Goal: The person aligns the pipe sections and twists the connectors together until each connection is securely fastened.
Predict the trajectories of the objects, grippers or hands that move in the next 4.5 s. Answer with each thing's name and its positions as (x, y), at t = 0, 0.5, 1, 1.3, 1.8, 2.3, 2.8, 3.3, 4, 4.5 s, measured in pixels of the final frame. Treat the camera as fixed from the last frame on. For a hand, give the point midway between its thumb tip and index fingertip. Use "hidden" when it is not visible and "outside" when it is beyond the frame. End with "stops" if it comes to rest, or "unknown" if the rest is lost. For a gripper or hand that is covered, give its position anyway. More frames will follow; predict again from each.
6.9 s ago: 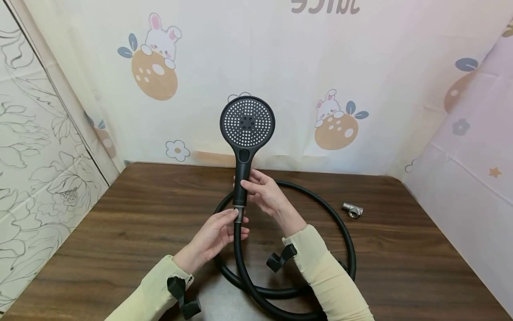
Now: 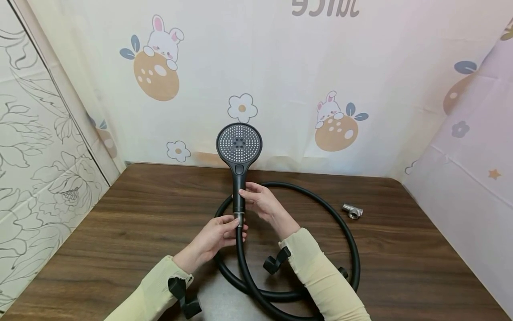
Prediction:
black shower head: (239, 162) (238, 165) (238, 167) (237, 169) (235, 171) (231, 177) (230, 178) (228, 180) (225, 181) (221, 182)
left hand: (249, 221) (249, 223) (249, 223) (249, 225) (248, 225) (246, 229) (246, 229) (243, 228) stops
right hand: (247, 187) (247, 190) (247, 191) (247, 192) (246, 193) (243, 197) (242, 198) (240, 199) (238, 200) (237, 202)

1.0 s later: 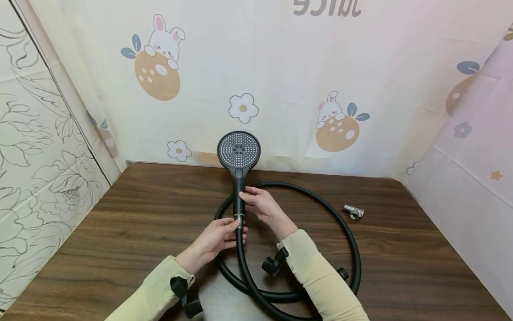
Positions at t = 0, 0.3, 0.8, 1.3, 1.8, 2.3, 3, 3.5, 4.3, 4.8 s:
black shower head: (239, 167) (238, 169) (236, 171) (231, 177) (231, 178) (228, 180) (226, 181) (221, 182) stops
left hand: (249, 223) (250, 225) (249, 225) (247, 229) (246, 229) (244, 228) stops
right hand: (248, 191) (248, 192) (247, 193) (243, 197) (243, 198) (241, 199) (238, 200) stops

